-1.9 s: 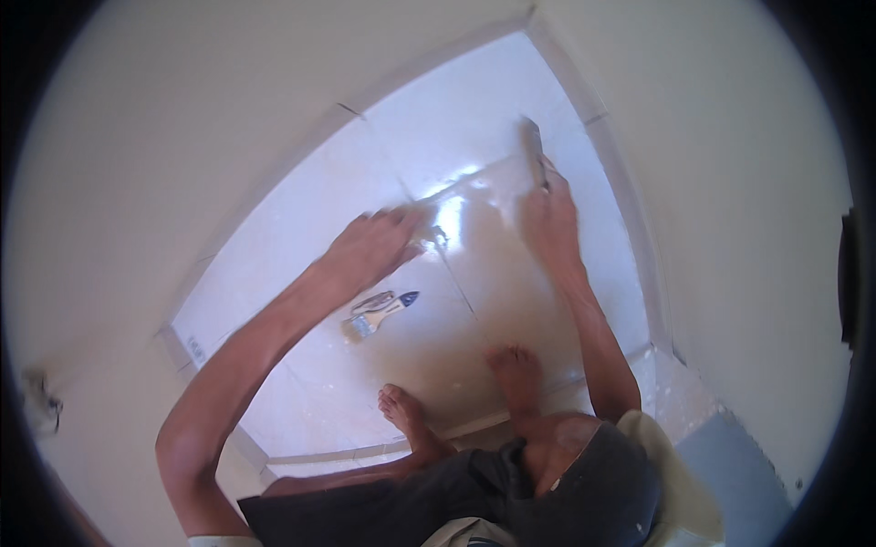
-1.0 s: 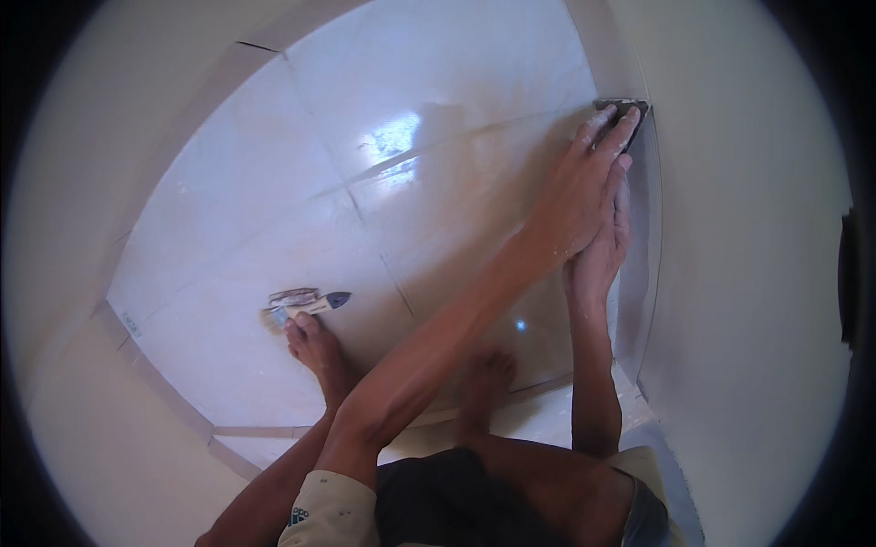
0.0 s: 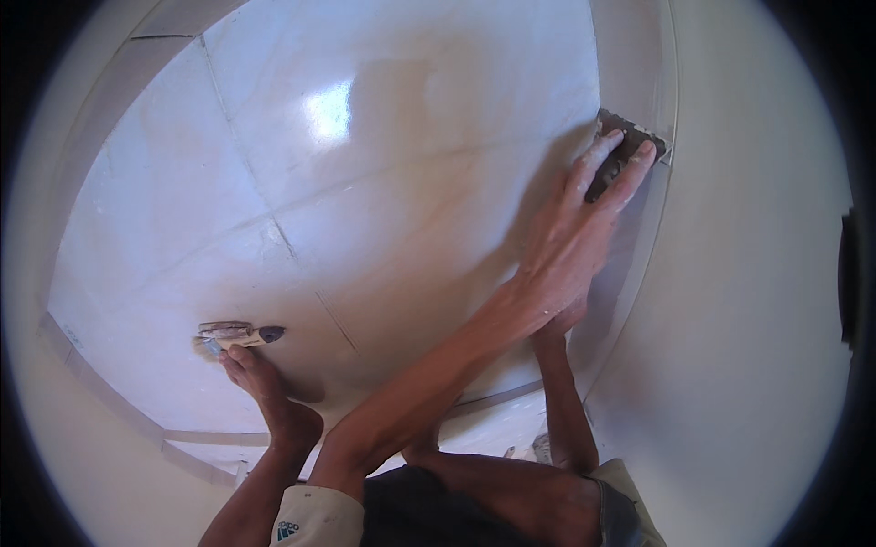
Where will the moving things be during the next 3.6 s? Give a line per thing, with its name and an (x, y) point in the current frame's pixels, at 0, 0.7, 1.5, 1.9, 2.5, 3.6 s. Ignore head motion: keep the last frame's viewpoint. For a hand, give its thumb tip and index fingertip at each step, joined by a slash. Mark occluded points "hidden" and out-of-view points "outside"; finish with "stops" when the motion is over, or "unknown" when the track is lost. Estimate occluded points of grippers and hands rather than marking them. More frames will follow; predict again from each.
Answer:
metal putty knife with wooden handle: (615, 161) (621, 130) (622, 90) (625, 70) (613, 2) outside
left hand: (608, 199)/(649, 143) (611, 184)/(651, 120) (625, 131)/(650, 76) (628, 102)/(650, 49) (630, 39)/outside (627, 32)/outside

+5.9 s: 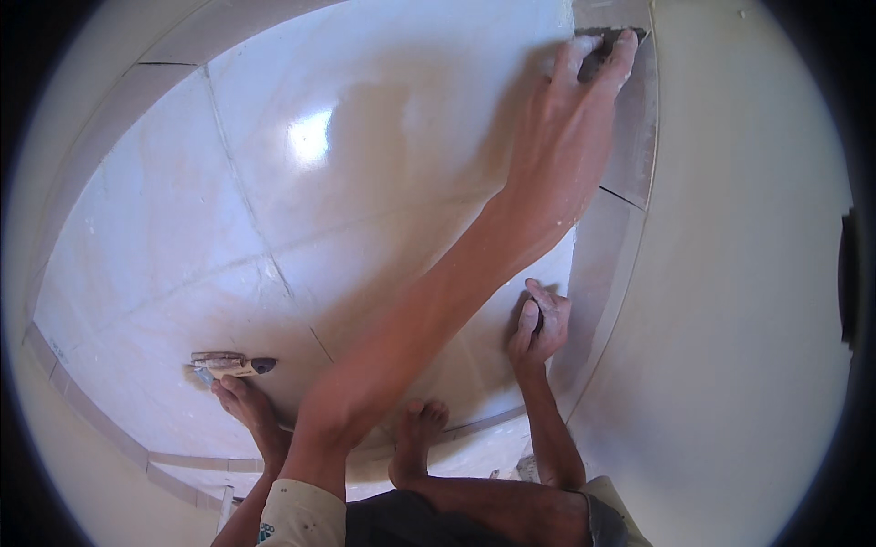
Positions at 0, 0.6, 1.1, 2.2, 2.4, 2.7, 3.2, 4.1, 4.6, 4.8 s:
metal putty knife with wooden handle: (597, 59) (599, 94) (596, 117) (599, 161) (604, 144) (604, 172) (597, 207) (597, 217) (591, 238) (599, 158)
left hand: (591, 94)/(626, 32) (584, 136)/(624, 78) (576, 157)/(624, 95) (589, 192)/(628, 139) (595, 186)/(631, 133) (591, 213)/(632, 151) (577, 252)/(625, 191) (585, 266)/(626, 211) (590, 287)/(616, 223) (595, 218)/(625, 144)
right hand: (529, 302)/(532, 283) (530, 301)/(533, 283) (528, 302)/(530, 284) (529, 306)/(533, 295) (531, 305)/(537, 295) (526, 308)/(533, 298) (514, 333)/(523, 331) stops

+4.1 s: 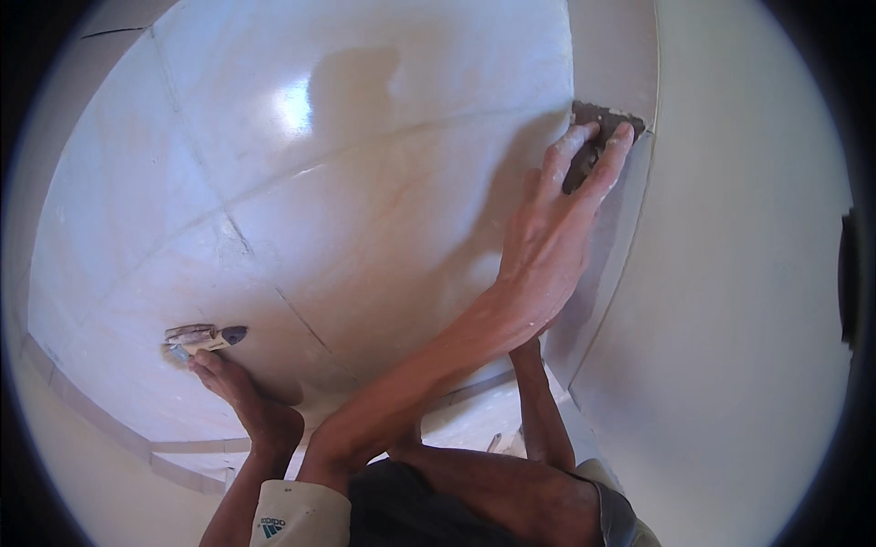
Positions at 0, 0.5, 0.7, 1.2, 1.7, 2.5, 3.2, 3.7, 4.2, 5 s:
metal putty knife with wooden handle: (591, 148) (586, 171) (588, 77) (596, 34) outside (570, 19) outside outside outside (566, 148)
left hand: (580, 205)/(624, 140) (587, 229)/(613, 152) (589, 146)/(617, 60) (600, 74)/(621, 15) (592, 6)/outside (588, 23)/(564, 4) (318, 20)/outside (308, 37)/(324, 8) (324, 45)/(332, 13) (583, 206)/(567, 130)
right hand: (512, 281)/(523, 281) (508, 289)/(518, 288) (509, 287)/(519, 285) (518, 279)/(524, 263) (516, 273)/(521, 260) (513, 272)/(522, 255) outside/(625, 2) outside outside (531, 219)/(562, 185)

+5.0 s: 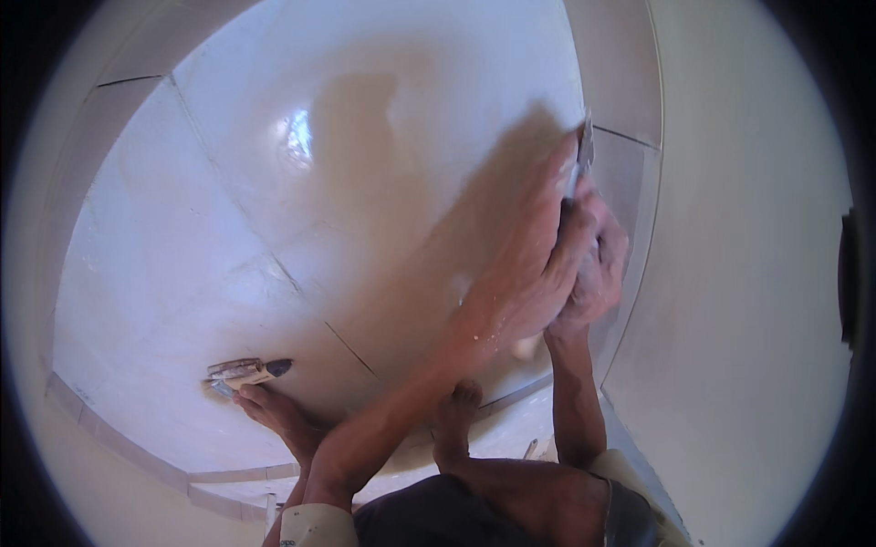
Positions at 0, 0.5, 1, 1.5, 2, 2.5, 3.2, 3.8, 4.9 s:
metal putty knife with wooden handle: (582, 167) (603, 121) (581, 152) (585, 121) (588, 109) (308, 169) (279, 213) stops
folded brown sandpaper strip: (235, 365) (235, 365) (235, 365) (235, 365) (235, 365) (238, 363) (243, 358) (610, 128) (663, 171)
left hand: (602, 219)/(581, 150) (579, 168)/(625, 109) (581, 199)/(608, 137) (585, 136)/(562, 128) (612, 121)/(565, 111) (355, 105)/(334, 116) (196, 326)/(177, 297) (596, 155)/(595, 122) (617, 200)/(660, 165)
right hand: (557, 234)/(582, 201) (534, 279)/(541, 263) (526, 278)/(534, 261) (554, 265)/(561, 235) (546, 191)/(518, 178) (432, 282)/(425, 263) (267, 367)/(257, 351) (547, 286)/(566, 269) (550, 295)/(563, 284)

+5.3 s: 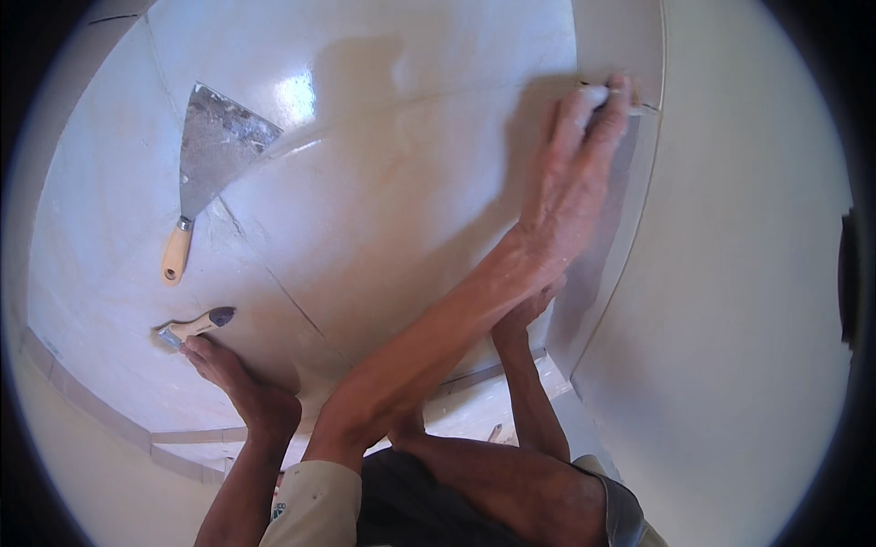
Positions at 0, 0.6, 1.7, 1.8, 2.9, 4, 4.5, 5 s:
metal putty knife with wooden handle: (215, 148) (215, 148) (215, 148) (215, 148) (215, 148) (578, 312) (582, 291) (581, 291)
folded brown sandpaper strip: (612, 100) (622, 100) (608, 100) (608, 121) (289, 297) stops
left hand: (602, 142)/(639, 88) (590, 159)/(619, 118) (643, 173)/(643, 111) (645, 197)/(642, 123) (243, 184)/(179, 160) (577, 327)/(588, 291) (583, 315)/(594, 277) (589, 305)/(599, 264)
right hand: (495, 263)/(521, 253) (509, 264)/(530, 255) (507, 276)/(530, 262) (506, 274)/(530, 262) (349, 251)/(343, 230) (542, 340)/(558, 314) (539, 330)/(538, 314) (544, 329)/(536, 317)

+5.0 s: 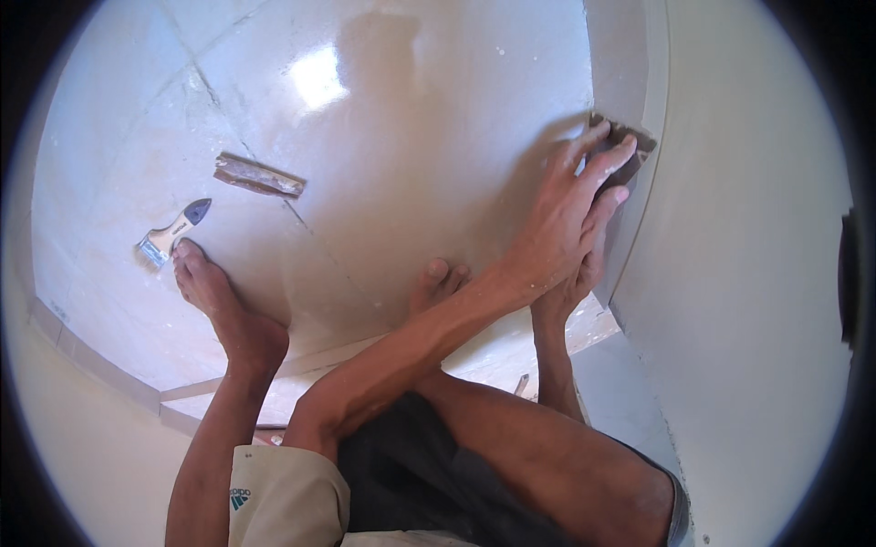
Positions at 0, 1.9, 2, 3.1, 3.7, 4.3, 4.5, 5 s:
metal putty knife with wooden handle: (616, 159) (629, 64) (629, 64) outside (621, 8) outside outside outside
left hand: (628, 179)/(633, 126) (639, 103)/(637, 51) (640, 100)/(637, 48) (638, 19)/outside (638, 33)/outside (634, 26)/outside (635, 15)/outside (635, 20)/outside
right hand: (575, 223)/(565, 212) (586, 160)/(585, 135) (586, 158)/(586, 133) (604, 68)/(600, 42) (584, 78)/(594, 54) (591, 71)/(587, 45) stops

